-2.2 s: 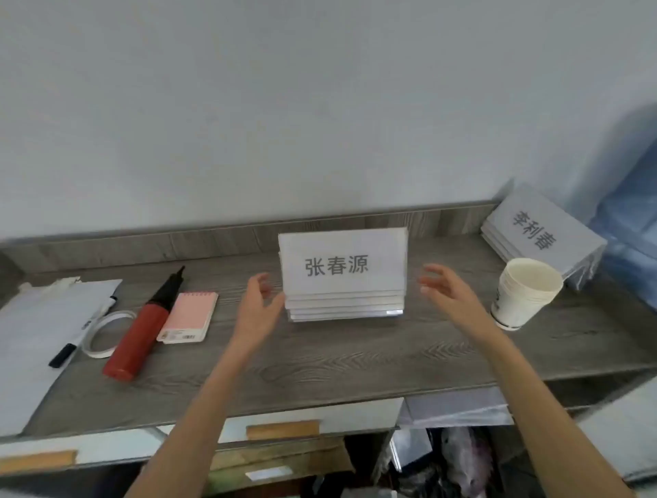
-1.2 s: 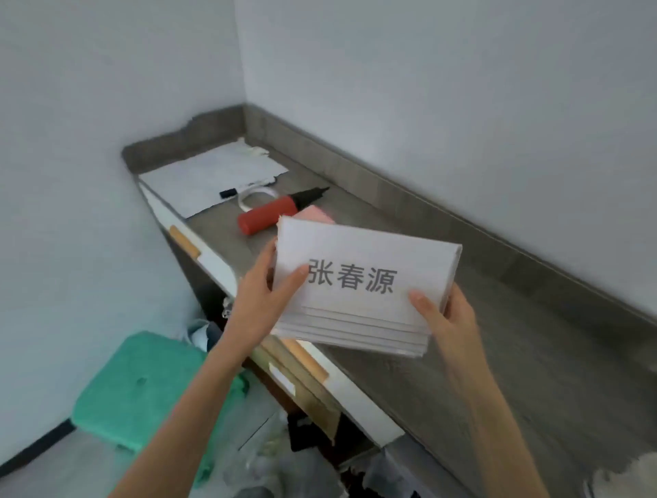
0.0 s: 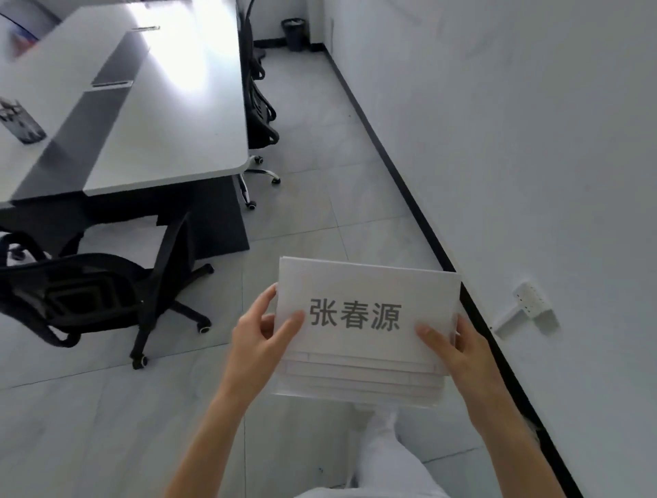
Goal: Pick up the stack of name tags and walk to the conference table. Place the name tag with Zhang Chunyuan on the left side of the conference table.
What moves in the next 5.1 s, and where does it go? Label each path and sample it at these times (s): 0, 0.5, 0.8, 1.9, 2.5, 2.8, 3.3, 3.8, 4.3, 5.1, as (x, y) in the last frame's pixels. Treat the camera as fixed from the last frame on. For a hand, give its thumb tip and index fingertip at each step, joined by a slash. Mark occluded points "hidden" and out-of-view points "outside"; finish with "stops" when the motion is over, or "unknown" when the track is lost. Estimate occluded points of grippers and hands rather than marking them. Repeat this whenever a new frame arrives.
stack of white name tags: (362, 335) (309, 168) (279, 118) (193, 107) stops
Zhang Chunyuan (张春源) name tag: (364, 312) (303, 149) (272, 101) (186, 95) (189, 90) (181, 73) (127, 77) (114, 123) (106, 132) (75, 122)
left hand: (307, 313)/(290, 279) (273, 152)/(259, 153) (246, 102)/(238, 104) (188, 105)/(171, 110) (182, 97)/(167, 92) (169, 71)/(159, 80) (98, 74)/(84, 76) (79, 124)/(71, 124) (82, 143)/(64, 138) (57, 133)/(53, 128)
right hand: (410, 330)/(417, 310) (332, 145)/(331, 137) (294, 95)/(295, 93) (189, 76)/(179, 82) (192, 80)/(175, 71) (187, 65)/(171, 56) (141, 66)/(130, 57) (129, 106)/(130, 102) (124, 121)/(134, 115) (97, 129)/(103, 119)

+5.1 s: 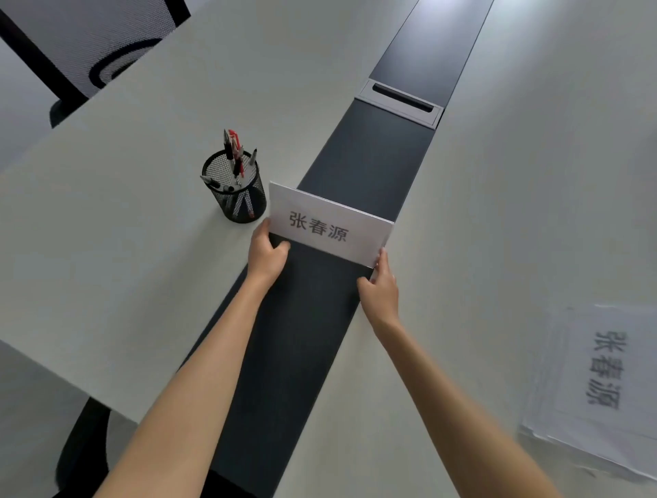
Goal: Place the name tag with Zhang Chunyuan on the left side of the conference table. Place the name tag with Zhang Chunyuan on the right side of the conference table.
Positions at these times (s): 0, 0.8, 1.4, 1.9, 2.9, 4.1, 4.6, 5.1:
Zhang Chunyuan (张春源) name tag: (327, 226) (308, 215) stops
Zhang Chunyuan (张春源) name tag: (606, 375) (606, 375) (609, 387) outside (640, 161) (503, 137) (475, 107) (479, 107)
left hand: (287, 244)/(286, 220) (402, 398)/(420, 384) outside/(616, 424) outside outside/(653, 161) (514, 188)/(482, 178) (492, 154)/(459, 147) (556, 161)/(550, 153)
right hand: (357, 281)/(375, 246) (556, 372)/(552, 331) outside outside outside (544, 125)/(522, 112) (509, 104)/(485, 87) (549, 155)/(526, 148)

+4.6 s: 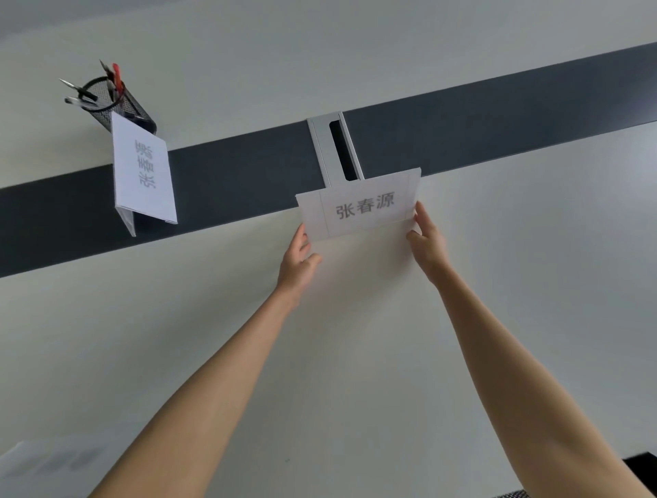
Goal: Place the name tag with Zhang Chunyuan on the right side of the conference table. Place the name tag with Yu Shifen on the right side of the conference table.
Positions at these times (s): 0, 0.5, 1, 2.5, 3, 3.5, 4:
stack of white name tags: (60, 464) (60, 464) (60, 464) outside outside outside outside
Yu Shifen (余世芬) name tag: (60, 462) (60, 462) (60, 462) outside outside outside outside
left hand: (318, 257)/(304, 225) (243, 289)/(259, 281) outside outside outside outside outside
right hand: (414, 236)/(414, 200) (365, 312)/(362, 286) outside/(160, 439) outside unknown

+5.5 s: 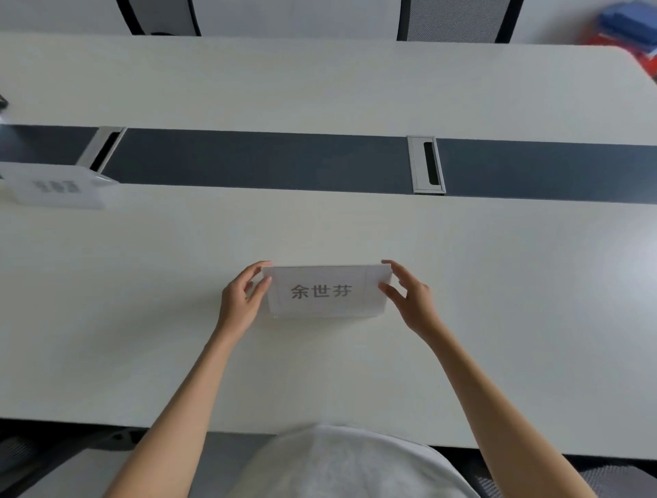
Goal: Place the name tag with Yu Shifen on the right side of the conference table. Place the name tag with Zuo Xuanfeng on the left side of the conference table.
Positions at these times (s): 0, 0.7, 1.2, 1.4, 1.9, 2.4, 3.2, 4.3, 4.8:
stack of white name tags: (326, 295) (308, 285) (308, 285) (308, 285) (308, 285) (308, 285) (327, 296) outside outside
Yu Shifen (余世芬) name tag: (325, 291) (481, 249) (475, 257) (476, 257) (468, 209) (473, 204) stops
Zuo Xuanfeng (左铉封) name tag: hidden (312, 285) (312, 285) (312, 285) (312, 285) (312, 285) (330, 294) outside hidden
left hand: (269, 280)/(275, 265) (441, 221)/(439, 213) (431, 246)/(422, 231) (421, 272)/(424, 249) (437, 233)/(431, 211) (431, 224)/(421, 210) (279, 282)/(273, 268) outside outside
right hand: (379, 285)/(382, 262) (540, 257)/(541, 238) (541, 267)/(548, 257) (527, 292)/(528, 273) (513, 231)/(514, 217) (507, 238)/(514, 222) (375, 286)/(378, 263) outside unknown

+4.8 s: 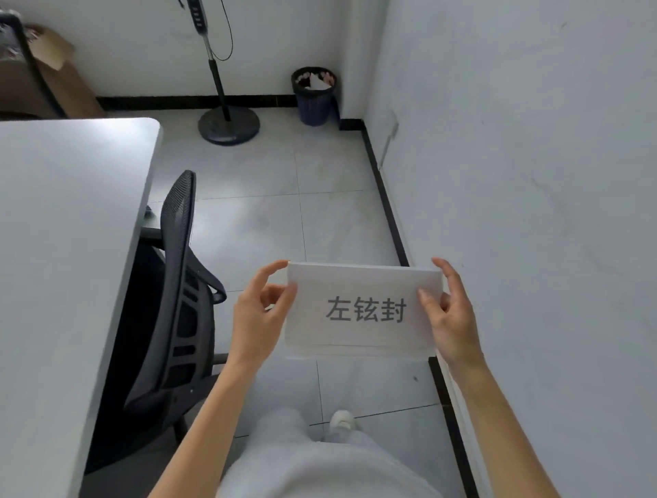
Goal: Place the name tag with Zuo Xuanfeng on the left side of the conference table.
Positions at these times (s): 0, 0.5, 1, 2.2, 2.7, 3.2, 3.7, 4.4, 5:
stack of white name tags: (362, 312) (326, 151) (265, 69) (39, 117) (31, 126) (24, 129) stops
Zuo Xuanfeng (左铉封) name tag: (363, 307) (326, 137) (263, 51) (27, 96) (18, 108) outside outside outside outside
left hand: (296, 284)/(294, 263) (279, 142)/(279, 121) (227, 73)/(220, 59) (53, 126)/(40, 129) (57, 127)/(52, 133) outside outside outside outside
right hand: (416, 284)/(429, 253) (357, 141)/(359, 114) (282, 56)/(277, 36) (1, 105)/outside outside outside outside outside outside

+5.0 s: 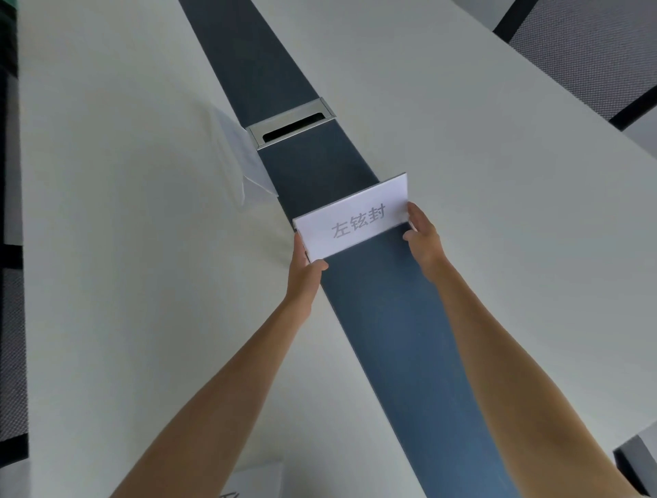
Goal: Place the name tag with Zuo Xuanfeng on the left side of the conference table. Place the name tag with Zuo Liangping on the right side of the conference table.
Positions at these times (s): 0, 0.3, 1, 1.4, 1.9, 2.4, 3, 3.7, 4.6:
stack of white name tags: (251, 483) (251, 483) (251, 483) (251, 483) outside outside hidden outside outside
Zuo Xuanfeng (左铉封) name tag: (354, 219) (343, 205) (335, 197) (335, 197) (335, 197) (335, 197) hidden hidden hidden
left hand: (326, 259)/(307, 224) (317, 247)/(294, 212) (258, 280)/(269, 269) outside/(103, 473) outside outside unknown
right hand: (410, 238)/(405, 205) (398, 227)/(391, 194) (363, 324)/(355, 300) outside/(274, 483) outside outside unknown

